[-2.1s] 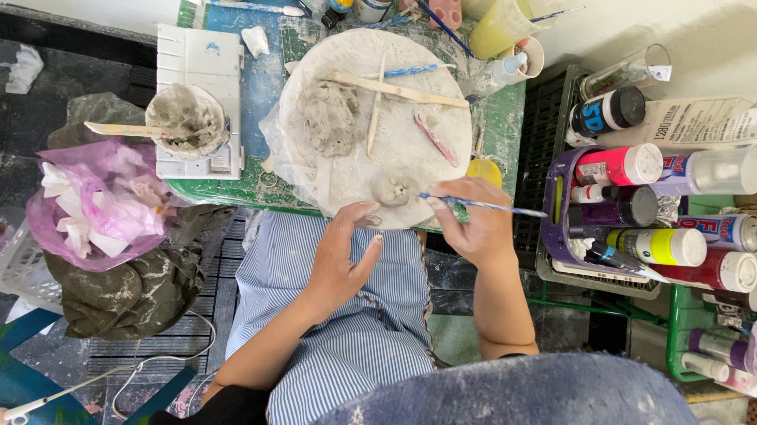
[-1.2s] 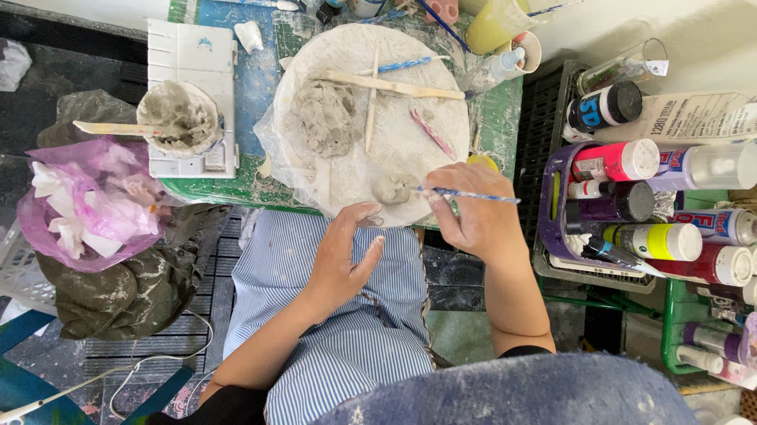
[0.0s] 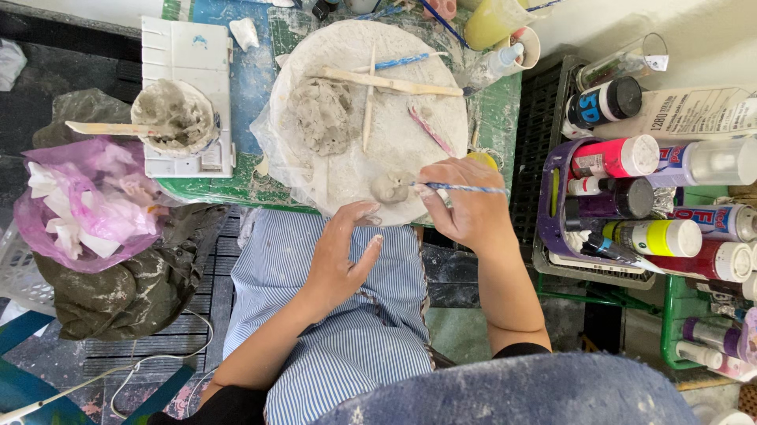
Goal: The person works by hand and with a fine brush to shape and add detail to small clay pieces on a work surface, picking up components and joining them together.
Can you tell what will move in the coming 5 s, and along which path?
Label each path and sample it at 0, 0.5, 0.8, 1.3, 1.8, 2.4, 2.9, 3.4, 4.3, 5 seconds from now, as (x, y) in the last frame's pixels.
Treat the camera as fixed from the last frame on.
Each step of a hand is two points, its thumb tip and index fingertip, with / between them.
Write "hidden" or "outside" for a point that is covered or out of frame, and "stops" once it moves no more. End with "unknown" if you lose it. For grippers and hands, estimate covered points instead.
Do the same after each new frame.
thin blue-handled detail brush: (461, 188) (500, 163) (488, 216) (458, 220) (468, 226) (466, 244) (479, 240) (466, 227) (460, 242) (420, 257)
left hand: (380, 243)/(374, 205) (378, 242)/(371, 206) (368, 233)/(361, 200) (368, 235)/(362, 200) (370, 236)/(364, 201) (371, 237)/(366, 201) (373, 234)/(366, 199) (372, 233)/(365, 198) (392, 217)/(377, 180) (394, 242)/(373, 193)
right hand: (419, 186)/(427, 177) (455, 165)/(459, 160) (445, 201)/(446, 198) (423, 202)/(425, 196) (440, 210)/(438, 206) (437, 222)/(434, 220) (451, 219)/(449, 214) (433, 207)/(432, 204) (448, 219)/(440, 205) (418, 227)/(414, 210)

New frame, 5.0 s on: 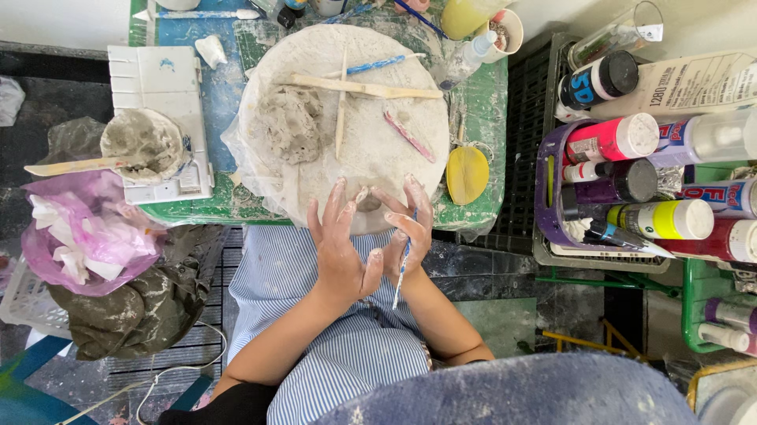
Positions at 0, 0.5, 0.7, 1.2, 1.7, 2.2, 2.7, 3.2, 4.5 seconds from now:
thin blue-handled detail brush: (403, 262) (409, 260) (438, 248) (501, 186) (394, 199) (460, 212) (427, 178) (431, 170) (431, 170)
round white turntable: (344, 128) (344, 128) (344, 128) (342, 133) (338, 140) (344, 136) (353, 136) (350, 142) (350, 142)
small round clay piece: (367, 197) (367, 198) (335, 215) stops
left hand: (376, 248)/(349, 201) (382, 251)/(361, 206) (369, 246)/(340, 202) (271, 194)/(256, 166) (277, 179)/(259, 156) (296, 173)/(264, 138) (388, 222)/(384, 217) (385, 212)/(396, 197) (363, 205)/(359, 204)
right hand: (399, 231)/(394, 213) (401, 230)/(398, 213) (430, 219)/(425, 202) (500, 180)/(465, 156) (388, 187)/(377, 180) (433, 202)/(430, 189) (437, 173)/(422, 154) (473, 188)/(476, 175) (487, 198)/(496, 191)

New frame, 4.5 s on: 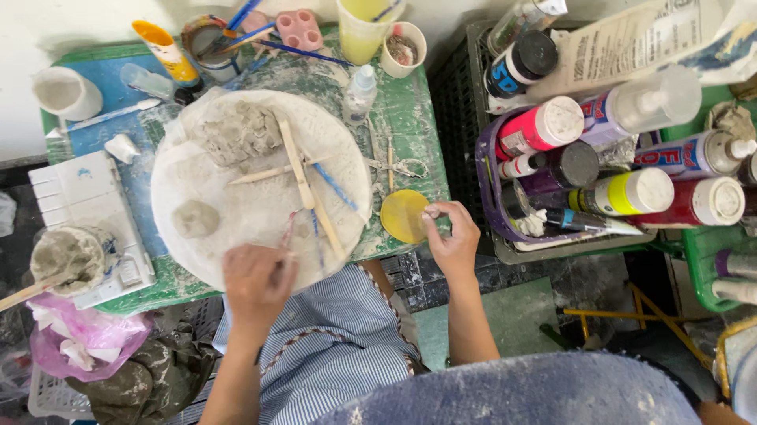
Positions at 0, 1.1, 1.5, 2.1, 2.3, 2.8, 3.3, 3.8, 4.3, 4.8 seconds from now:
small metal wire loop tool: (374, 144) (374, 144) (406, 193) (277, 320) (279, 320) (302, 305) (370, 248) (392, 212) (335, 289) (351, 265)
left hand: (292, 257)/(285, 257) (178, 310)/(160, 301) (191, 270)/(182, 272) (263, 349)/(255, 341) (266, 346)/(260, 335) (280, 339)/(275, 329) (251, 314)/(249, 306) (304, 303)/(299, 294) (331, 315)/(328, 306) (338, 313)/(331, 288)
right hand: (427, 215)/(433, 206) (413, 184)/(411, 176) (409, 200)/(404, 191) (280, 324)/(273, 316) (289, 332)/(284, 319) (305, 311)/(303, 302) (355, 253)/(354, 246) (378, 214)/(376, 206) (344, 299)/(335, 282) (354, 268)/(352, 261)

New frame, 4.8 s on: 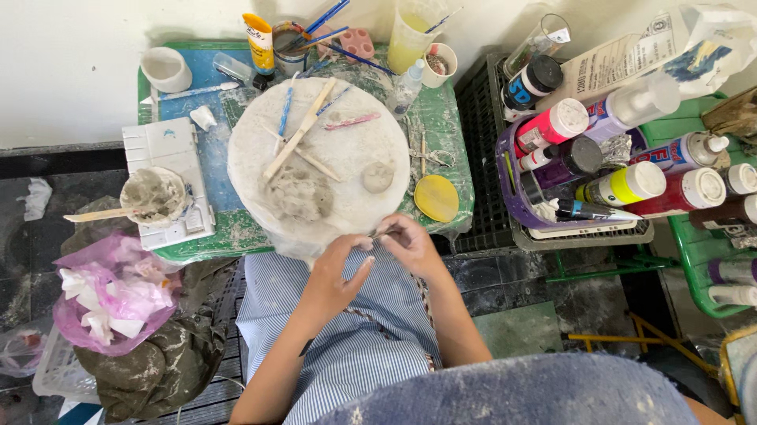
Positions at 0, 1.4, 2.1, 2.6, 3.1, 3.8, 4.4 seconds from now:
small metal wire loop tool: (381, 234) (408, 154) (408, 162) (362, 238) (372, 241) (369, 253) (376, 238)
left hand: (372, 264)/(368, 241) (299, 233)/(289, 219) (303, 228)/(285, 221) (366, 246)/(348, 223) (359, 249)/(345, 231) (365, 269)/(352, 253) (355, 253)/(339, 240)
right hand: (382, 239)/(381, 231) (405, 154)/(407, 148) (407, 161)/(407, 155) (370, 249)/(368, 232) (377, 246)/(377, 233) (371, 241)/(373, 234) (373, 232)/(386, 228)

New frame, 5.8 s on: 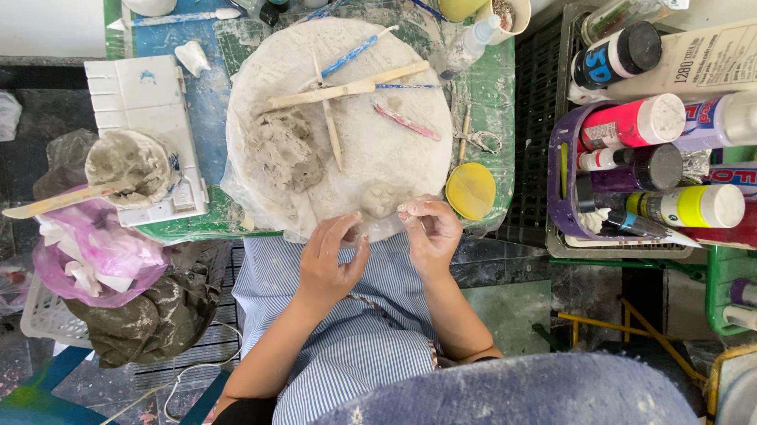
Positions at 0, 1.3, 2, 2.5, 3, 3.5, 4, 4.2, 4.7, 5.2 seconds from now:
round white turntable: (339, 130) (325, 144) (325, 144) (325, 144) (325, 144) (325, 144) (348, 134) (343, 132) stops
small metal wire loop tool: (412, 217) (230, 238) (110, 152) (116, 156) (102, 160) (291, 195) (434, 221) (423, 214) (414, 208) (414, 207)
left hand: (364, 235)/(354, 214) (201, 254)/(187, 249) (147, 220)/(70, 203) (150, 221)/(75, 205) (145, 223)/(77, 206) (142, 287)/(79, 275) (346, 255)/(339, 233) (352, 260)/(347, 241) (354, 251)/(350, 233) (354, 248)/(351, 229)
right hand: (404, 215)/(415, 210) (232, 234)/(226, 226) (109, 152)/(112, 148) (125, 157)/(121, 151) (108, 161)/(94, 152) (249, 234)/(246, 237) (435, 220)/(436, 212) (419, 214)/(420, 207) stops

